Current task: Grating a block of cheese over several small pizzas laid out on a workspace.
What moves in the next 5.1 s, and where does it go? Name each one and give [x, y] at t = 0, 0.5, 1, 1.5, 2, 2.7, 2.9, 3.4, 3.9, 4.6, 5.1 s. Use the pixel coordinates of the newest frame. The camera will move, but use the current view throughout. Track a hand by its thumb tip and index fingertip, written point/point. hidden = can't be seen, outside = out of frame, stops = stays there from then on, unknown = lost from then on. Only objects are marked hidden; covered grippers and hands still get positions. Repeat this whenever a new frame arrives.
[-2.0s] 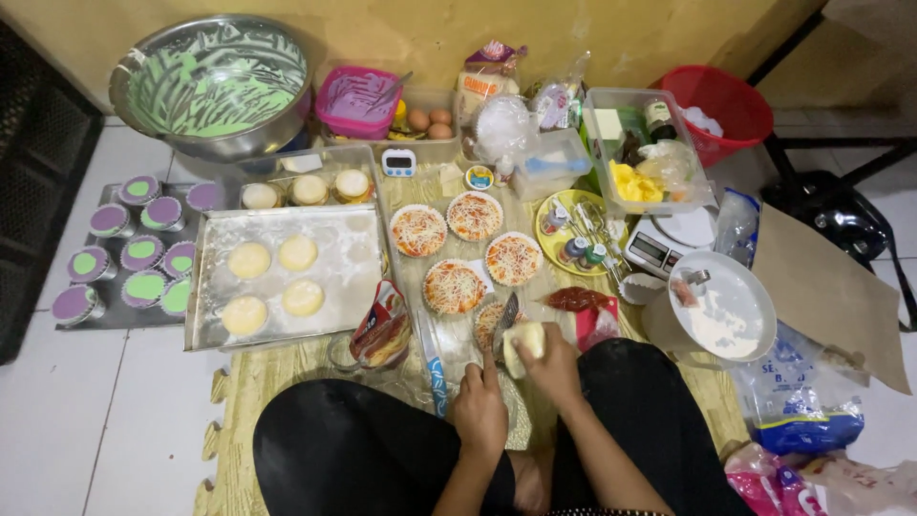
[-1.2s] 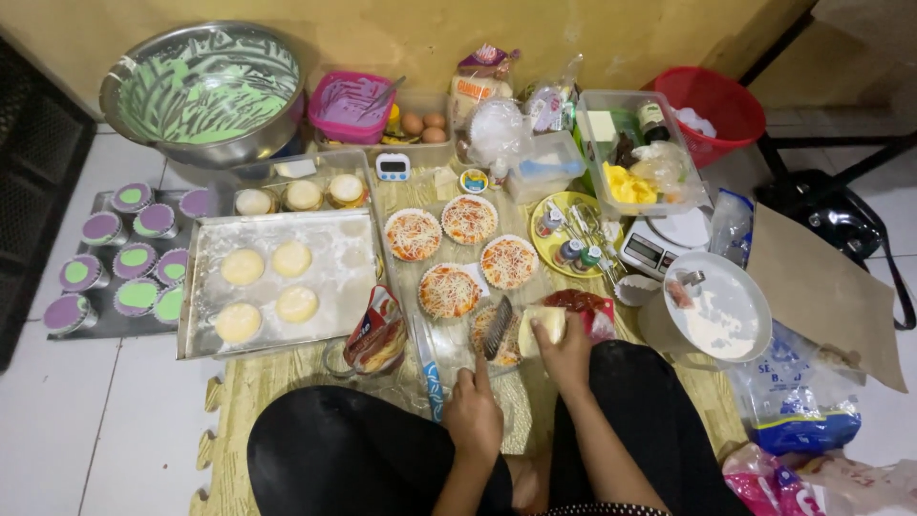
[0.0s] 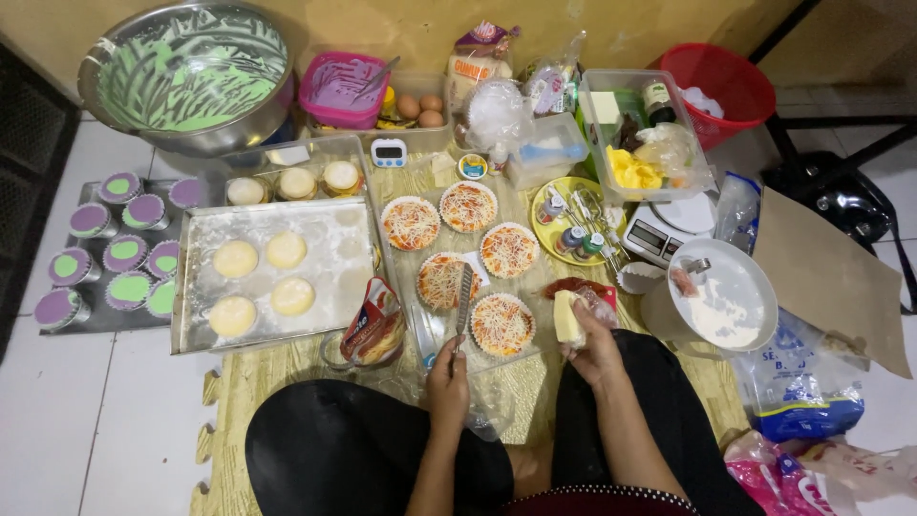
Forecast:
small metal hand grater: [464, 298] [471, 302] [516, 314] [522, 317] [526, 320] [527, 318] [529, 318] [520, 319] [518, 317] [527, 320] [530, 325]
cheese block in clear plastic wrap: [567, 317] [563, 321] [553, 328] [545, 335] [547, 334] [555, 329] [554, 334] [554, 328] [559, 324] [552, 329] [553, 331]
left hand: [460, 359]/[460, 336] [467, 356]/[466, 337] [498, 369]/[495, 343] [507, 375]/[501, 348] [514, 382]/[509, 352] [520, 383]/[514, 351] [520, 384]/[516, 353] [519, 390]/[508, 353] [515, 380]/[510, 350] [519, 386]/[513, 352] [522, 383]/[515, 358]
right hand: [579, 304]/[566, 305] [576, 307]/[559, 304] [553, 318]/[553, 312] [542, 324]/[552, 320] [545, 324]/[549, 327] [556, 320]/[560, 321] [552, 326]/[555, 327] [553, 318]/[556, 319] [563, 311]/[564, 315] [550, 315]/[572, 318] [555, 319]/[554, 321]

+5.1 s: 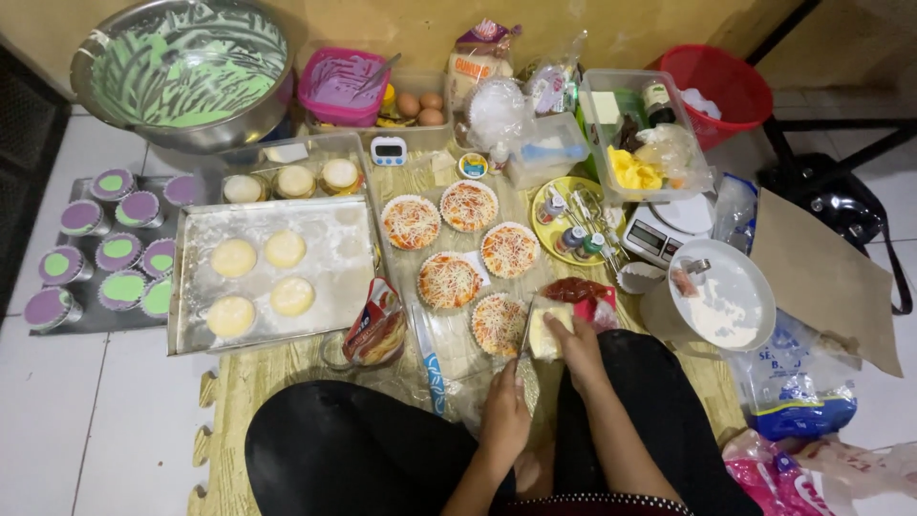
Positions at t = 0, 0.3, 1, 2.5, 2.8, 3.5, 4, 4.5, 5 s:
small metal hand grater: [527, 325] [501, 311] [495, 294] [473, 297] [468, 297] [462, 298] [482, 305] [462, 306] [487, 316]
cheese block in clear plastic wrap: [550, 331] [547, 333] [544, 347] [520, 360] [515, 360] [530, 309] [534, 307] [550, 308] [542, 318]
left hand: [519, 383]/[512, 359] [512, 371]/[514, 363] [523, 358]/[519, 345] [504, 365]/[506, 351] [497, 359]/[502, 348] [474, 345]/[479, 348] [482, 357]/[483, 351] [468, 362]/[469, 361] [463, 380]/[460, 353]
right hand: [552, 319]/[551, 322] [561, 315]/[540, 322] [541, 332]/[506, 345] [530, 343]/[526, 332] [522, 353]/[519, 342] [526, 306]/[537, 309] [540, 304]/[547, 310] [562, 299]/[547, 291] [547, 310]/[542, 290]

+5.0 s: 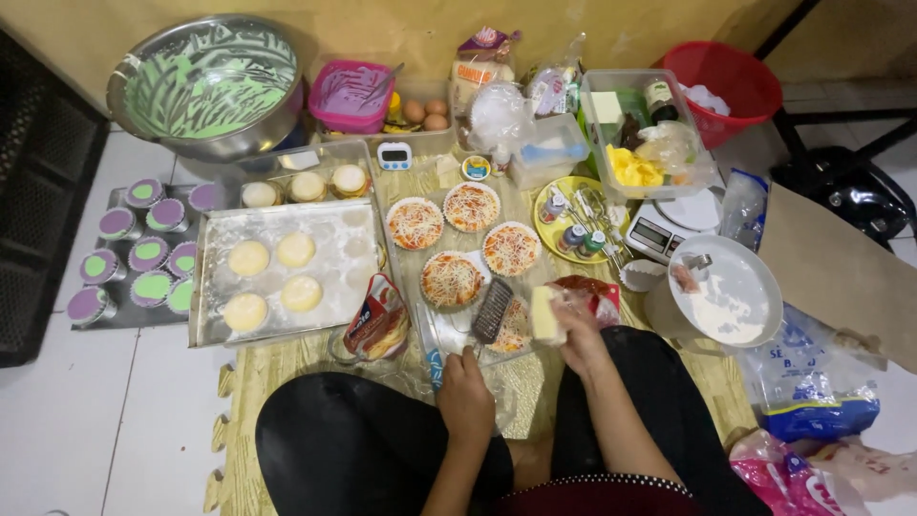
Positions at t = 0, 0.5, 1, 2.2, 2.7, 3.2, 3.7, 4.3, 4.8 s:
small metal hand grater: [491, 311] [447, 335] [440, 333] stops
cheese block in clear plastic wrap: [547, 314] [559, 308] [549, 304] [509, 355] [514, 348] [507, 353] stops
left hand: [469, 374]/[466, 348] [456, 398]/[438, 378] [481, 374]/[457, 346] [472, 350]/[469, 352] [492, 368]/[488, 360] [478, 364]/[474, 357] [463, 355]/[457, 344] [498, 355]/[488, 345] [482, 352]/[481, 345]
right hand: [551, 306]/[548, 286] [598, 287]/[567, 286] [562, 307]/[552, 293] [518, 350]/[515, 336] [529, 339]/[521, 330] [510, 354]/[509, 333] [509, 364]/[508, 328] stops

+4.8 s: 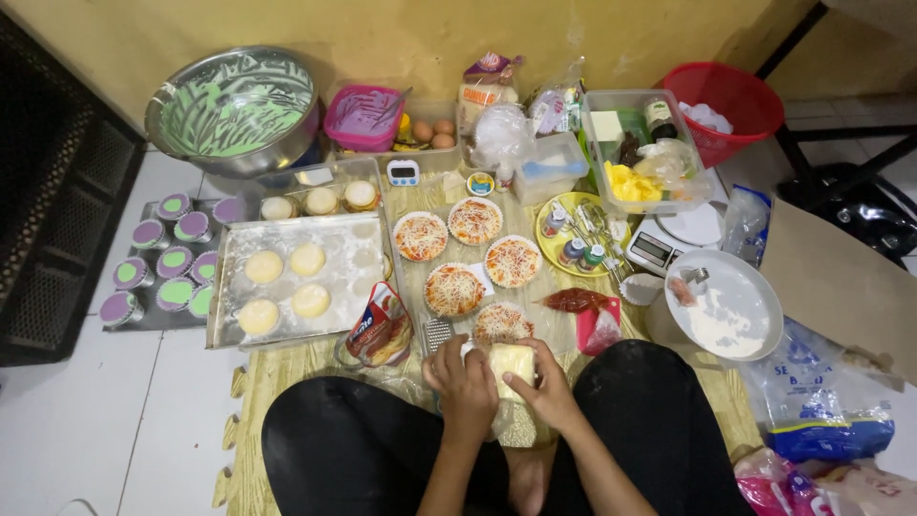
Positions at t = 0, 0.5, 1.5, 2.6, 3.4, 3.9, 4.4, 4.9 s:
cheese block in clear plastic wrap: [512, 370] [512, 366] [519, 360] [507, 364] [528, 361] [520, 367] [527, 370] [532, 367]
left hand: [484, 365]/[483, 357] [472, 370]/[467, 369] [491, 365]/[490, 364] [476, 365]/[472, 366] [456, 355]/[458, 352] [503, 358]/[502, 348] [498, 367]/[498, 364] [493, 358]/[482, 344]
right hand: [507, 380]/[516, 343] [512, 377]/[519, 338] [526, 377]/[525, 360] [526, 379]/[510, 374] [521, 372]/[534, 350] [524, 371]/[526, 348] [534, 364]/[535, 341] [537, 358]/[536, 338]

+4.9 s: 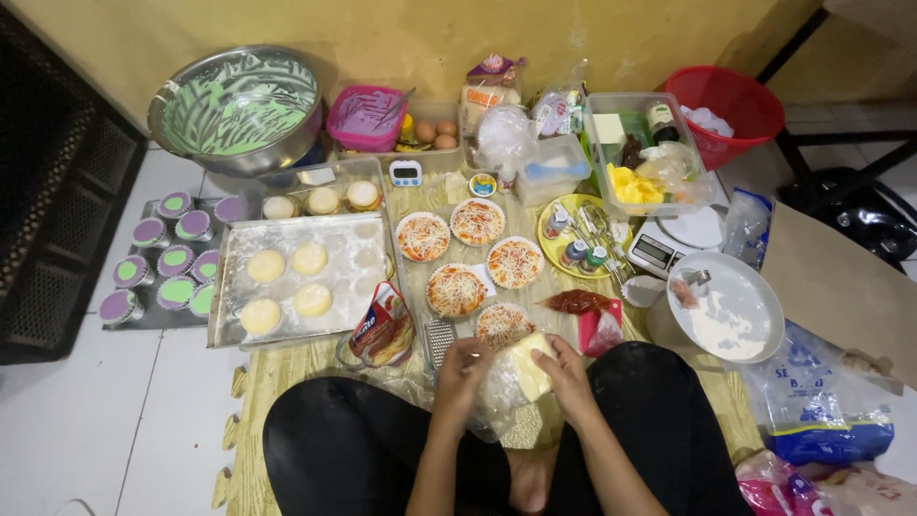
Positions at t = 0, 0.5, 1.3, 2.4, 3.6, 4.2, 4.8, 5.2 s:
cheese block in clear plastic wrap: [532, 365] [537, 360] [506, 371] [509, 373] [480, 367] [505, 390] [515, 364] [542, 325]
small plastic bag of red sauce: [576, 301] [576, 301] [576, 301] [576, 301] [576, 301] [576, 301] [582, 300] [593, 294]
left hand: [492, 356]/[482, 343] [471, 354]/[460, 338] [481, 354]/[481, 357] [481, 365]/[483, 346] [477, 367]/[455, 341] [495, 378]/[488, 371] [508, 355]/[498, 351] [533, 316]/[527, 317]
right hand: [536, 357]/[535, 337] [545, 350]/[540, 333] [512, 370]/[518, 345] [508, 369]/[502, 353] [499, 382]/[494, 351] [541, 347]/[532, 346] [546, 310]/[547, 307] [610, 291]/[608, 283]

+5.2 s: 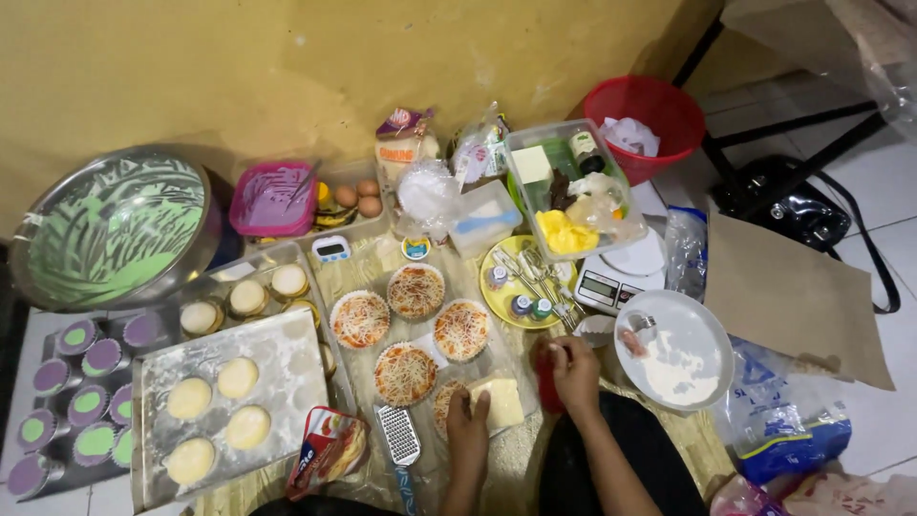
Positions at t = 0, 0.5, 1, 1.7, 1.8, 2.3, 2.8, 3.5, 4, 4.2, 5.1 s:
cheese block in clear plastic wrap: [496, 403] [514, 365] [521, 294] [531, 295] [532, 297] [517, 302] [467, 399] [373, 478] [389, 449] [398, 430] [410, 416]
small plastic bag of red sauce: [543, 358] [553, 333] [584, 171] [555, 192] [557, 190] [555, 203] [493, 340] [456, 456] [458, 458] [460, 458] [459, 449]
clear rectangular ingredient container: [573, 189] [573, 189] [573, 189] [575, 188] [577, 184] [581, 192] [504, 322] [461, 425] [455, 427] [457, 425] [459, 416]
left hand: [484, 397]/[479, 394] [496, 359]/[492, 356] [501, 291]/[504, 294] [511, 292]/[513, 294] [511, 294]/[514, 296] [496, 301]/[502, 302] [447, 401]/[438, 381] [366, 481]/[346, 456] [378, 439]/[362, 429] [383, 421]/[370, 416] [393, 441]/[375, 393]
right hand: [559, 352]/[556, 344] [577, 325]/[576, 321] [608, 196]/[611, 192] [586, 251]/[598, 267] [583, 242]/[571, 253] [582, 286]/[589, 274] [563, 406]/[553, 380] [549, 471]/[526, 422] [547, 471]/[521, 425] [547, 466]/[524, 425] [547, 457]/[528, 425]

